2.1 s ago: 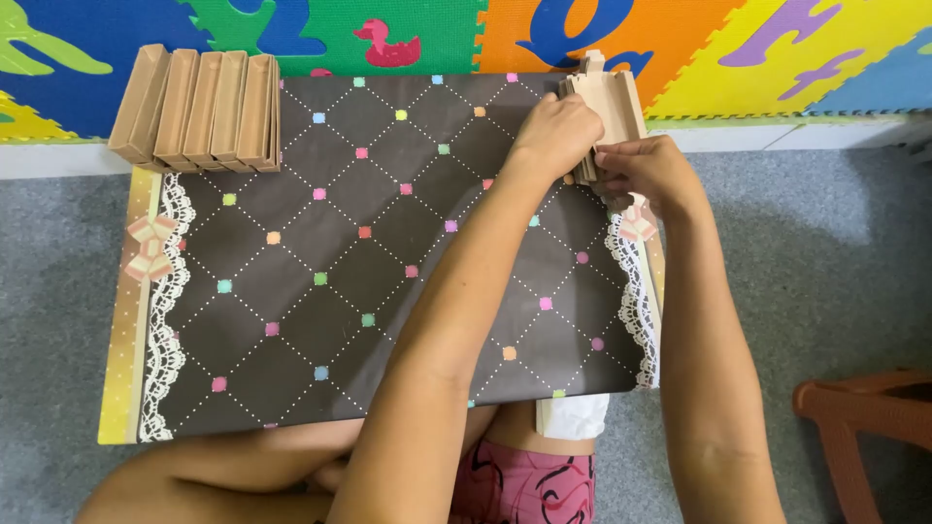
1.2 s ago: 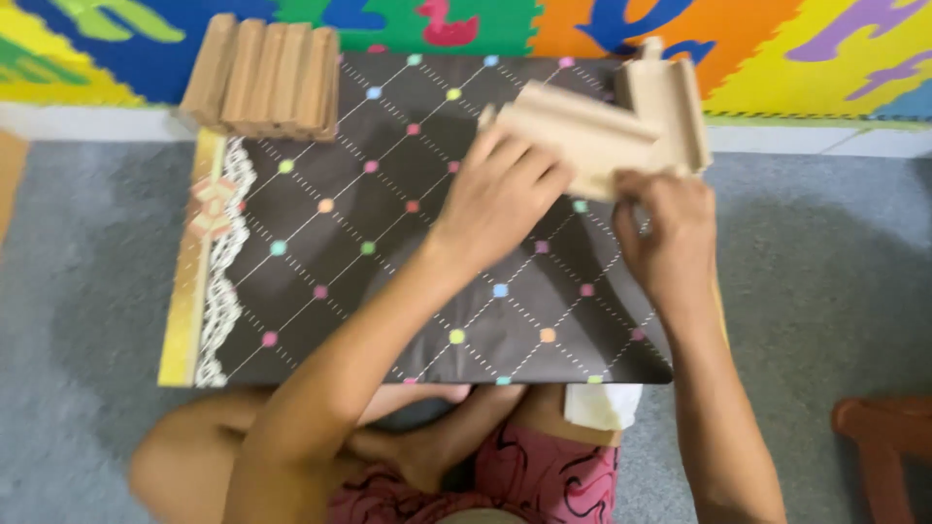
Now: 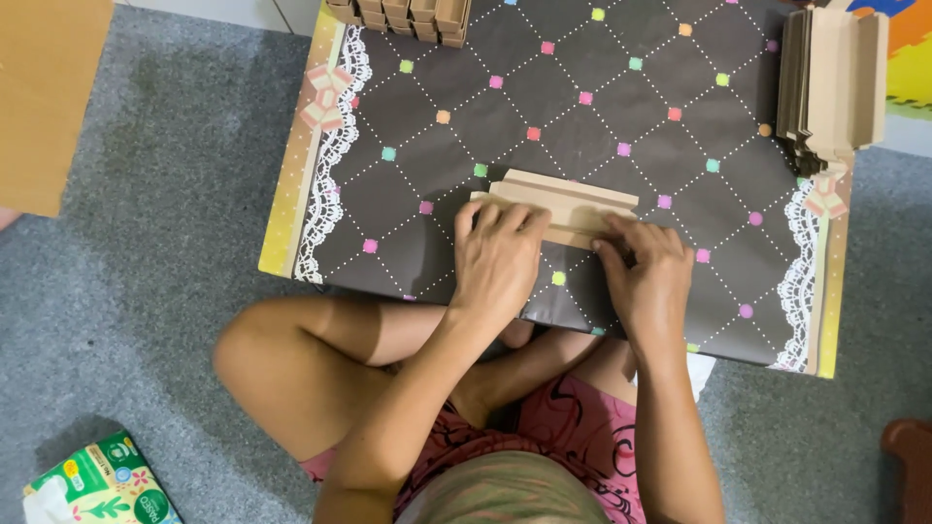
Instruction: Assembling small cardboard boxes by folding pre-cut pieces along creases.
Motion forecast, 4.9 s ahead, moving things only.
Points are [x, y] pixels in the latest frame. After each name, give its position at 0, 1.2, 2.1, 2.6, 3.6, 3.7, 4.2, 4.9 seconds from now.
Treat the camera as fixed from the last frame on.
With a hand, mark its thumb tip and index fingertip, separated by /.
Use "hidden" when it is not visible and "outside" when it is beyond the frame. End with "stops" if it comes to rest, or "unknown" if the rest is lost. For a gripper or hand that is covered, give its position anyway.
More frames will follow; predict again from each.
brown cardboard box blank: [565, 210] [564, 206] [564, 199] [563, 194] [566, 167] [565, 166] [563, 169] [562, 188]
left hand: [536, 230]/[544, 218] [556, 275]/[556, 221] [508, 229]/[504, 211] [514, 208]/[512, 188] [520, 184]/[525, 190] [522, 178]/[526, 182] [547, 221]/[546, 181] [549, 244]/[541, 199]
right hand: [595, 246]/[604, 224] [563, 267]/[571, 222] [604, 243]/[611, 219] [604, 222]/[611, 191] [573, 212]/[568, 183] [556, 228]/[557, 183] [551, 230]/[554, 185] [574, 243]/[585, 196]

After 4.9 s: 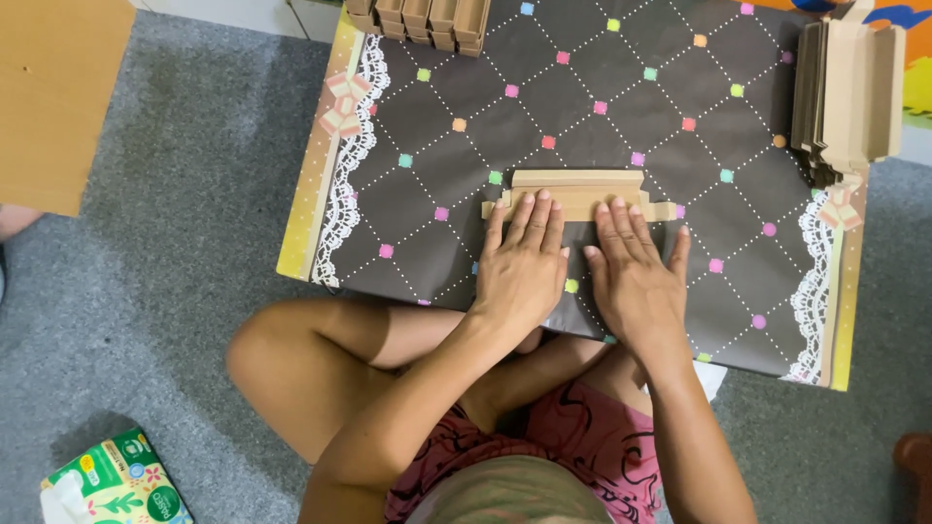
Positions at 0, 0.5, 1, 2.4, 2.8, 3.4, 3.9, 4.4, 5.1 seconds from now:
brown cardboard box blank: [578, 196] [581, 191] [589, 188] [581, 227] stops
left hand: [564, 251]/[557, 206] [546, 212]/[556, 198] [548, 216]/[551, 173] [547, 220]/[561, 201] [559, 236]/[559, 202] [542, 235]/[548, 196] [543, 240]/[551, 191] [547, 238]/[531, 184] [546, 223]/[560, 172]
right hand: [589, 251]/[600, 205] [608, 225]/[619, 191] [614, 223]/[635, 164] [612, 212]/[604, 201] [572, 236]/[583, 204] [585, 238]/[611, 202] [576, 239]/[610, 200] [582, 242]/[618, 199] [593, 223]/[598, 186]

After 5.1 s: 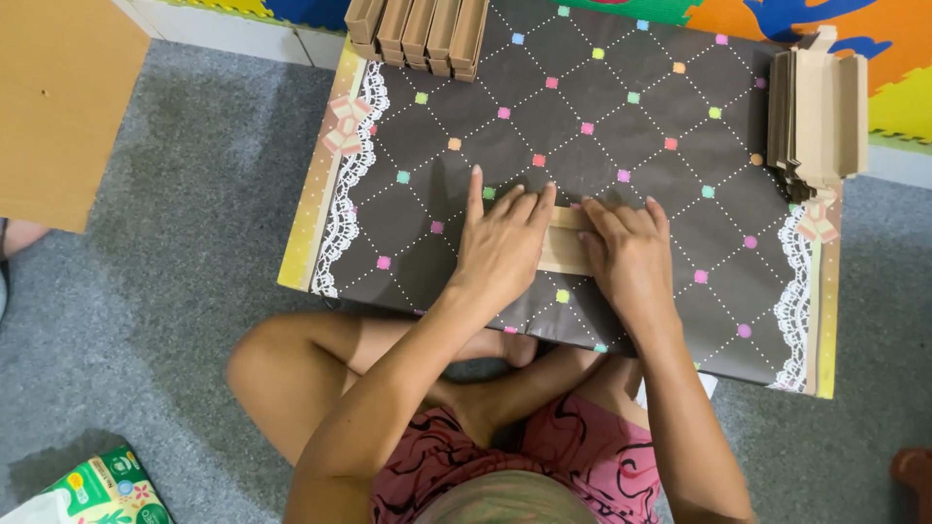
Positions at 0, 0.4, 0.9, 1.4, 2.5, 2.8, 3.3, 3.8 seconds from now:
left hand: [535, 237]/[548, 188] [541, 235]/[548, 220] [540, 244]/[553, 228] [545, 254]/[558, 229] [546, 250]/[559, 229] [549, 241]/[557, 225] [540, 247]/[532, 217] [546, 250]/[546, 253]
right hand: [581, 237]/[584, 202] [593, 232]/[582, 219] [583, 261]/[574, 233] [563, 276]/[571, 234] [584, 257]/[595, 227] [564, 262]/[570, 225] [602, 274]/[625, 241] [583, 275]/[591, 258]

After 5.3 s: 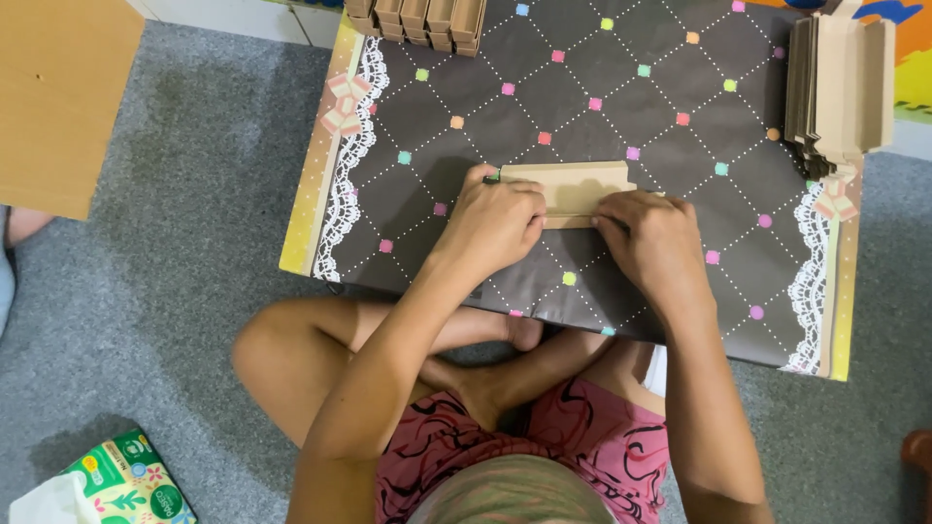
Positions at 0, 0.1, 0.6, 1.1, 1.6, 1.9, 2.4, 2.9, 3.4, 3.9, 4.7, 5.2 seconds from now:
left hand: [538, 220]/[532, 227] [535, 217]/[538, 211] [551, 236]/[558, 217] [535, 223]/[539, 219] [537, 197]/[551, 173] [544, 216]/[554, 193] [563, 245]/[556, 195] [547, 226]/[561, 202] [539, 215]/[536, 223] [536, 213]/[539, 224] [534, 214]/[543, 220] [544, 210]/[545, 215]
right hand: [598, 222]/[597, 215] [594, 223]/[597, 206] [580, 239]/[564, 211] [598, 215]/[600, 210] [596, 206]/[600, 181] [587, 222]/[564, 195] [569, 226]/[583, 183] [580, 230]/[585, 204] [590, 217]/[594, 209] [590, 212]/[596, 204] [586, 198]/[588, 186] [592, 202]/[592, 202]

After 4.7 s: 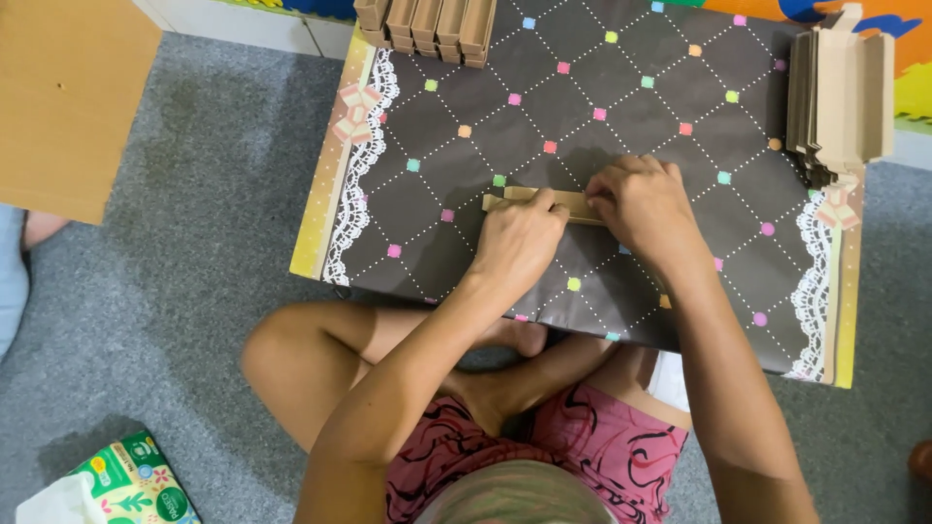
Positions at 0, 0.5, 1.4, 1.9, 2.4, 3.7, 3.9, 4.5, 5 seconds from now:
brown cardboard box blank: [574, 207] [574, 212] [571, 213] [575, 213] [573, 216] [591, 227] [591, 229] [587, 237] [588, 239]
left hand: [541, 222]/[550, 227] [552, 218]/[552, 222] [557, 214]/[543, 227] [553, 218]/[548, 229] [549, 230]/[540, 237] [586, 214]/[590, 157] [585, 218]/[591, 165] [581, 224]/[587, 173] [582, 222]/[583, 166]
right hand: [592, 206]/[594, 195] [598, 210]/[598, 210] [581, 225]/[579, 220] [592, 229]/[593, 216] [593, 229]/[596, 217] [600, 216]/[606, 163] [598, 209]/[604, 166] [607, 183]/[603, 171] [604, 182]/[607, 168]

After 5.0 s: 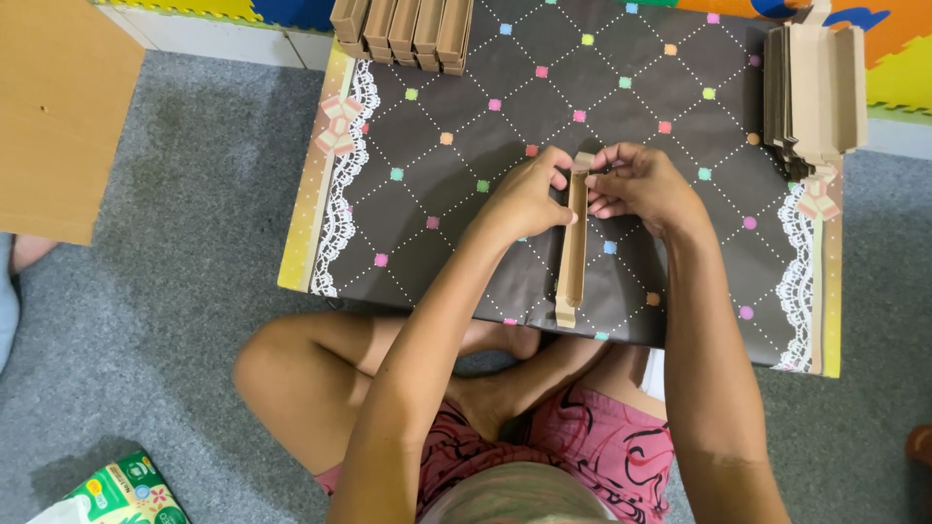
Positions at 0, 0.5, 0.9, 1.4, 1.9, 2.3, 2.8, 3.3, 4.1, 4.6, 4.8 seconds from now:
brown cardboard box blank: [574, 239] [573, 242] [573, 243] [574, 241] [576, 243] [578, 240] [588, 243] [629, 212] [582, 173] [586, 199] [583, 204]
left hand: [567, 222]/[566, 167] [570, 223]/[573, 171] [572, 222]/[574, 171] [563, 221]/[572, 169] [563, 219]/[573, 170] [570, 220]/[572, 170] [575, 212]/[573, 173] [548, 212]/[553, 206] [560, 245]/[552, 235] [583, 251]/[573, 234] [586, 193]/[567, 156]
right hand: [586, 182]/[589, 168] [589, 175]/[586, 171] [578, 182]/[582, 177] [591, 177]/[585, 177] [594, 174]/[585, 176] [592, 176]/[582, 171] [564, 195]/[594, 172] [574, 216]/[577, 185] [575, 221]/[583, 189] [594, 200]/[593, 193] [596, 202]/[599, 183]

